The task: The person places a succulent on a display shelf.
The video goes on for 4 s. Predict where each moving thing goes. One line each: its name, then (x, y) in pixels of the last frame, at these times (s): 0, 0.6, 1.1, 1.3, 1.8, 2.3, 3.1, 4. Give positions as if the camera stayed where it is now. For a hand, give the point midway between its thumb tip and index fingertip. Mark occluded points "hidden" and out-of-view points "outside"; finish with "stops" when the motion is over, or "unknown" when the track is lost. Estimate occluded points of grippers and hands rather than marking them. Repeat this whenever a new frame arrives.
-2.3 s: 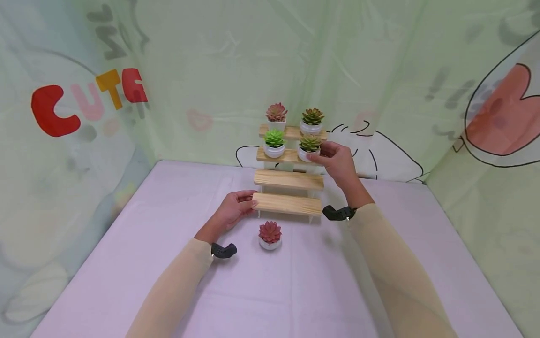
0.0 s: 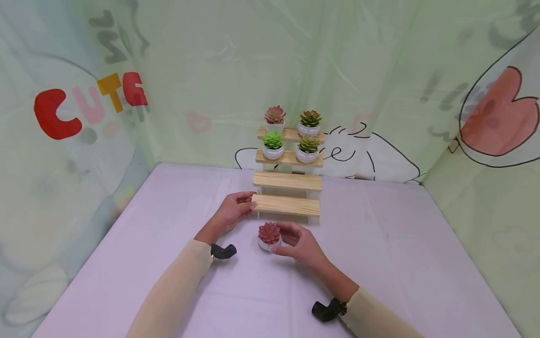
red succulent in round white pot: (269, 237) (269, 236) (269, 236) (268, 235) (268, 225) (268, 207) (271, 181) (271, 174)
right hand: (286, 235) (280, 235) (280, 236) (280, 235) (280, 225) (280, 205) (284, 181) (283, 174)

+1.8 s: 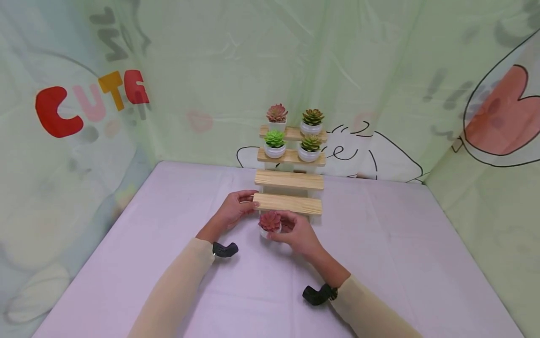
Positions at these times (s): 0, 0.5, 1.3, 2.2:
red succulent in round white pot: (270, 224) (270, 206) (272, 180) (272, 173)
right hand: (282, 224) (282, 204) (286, 180) (285, 173)

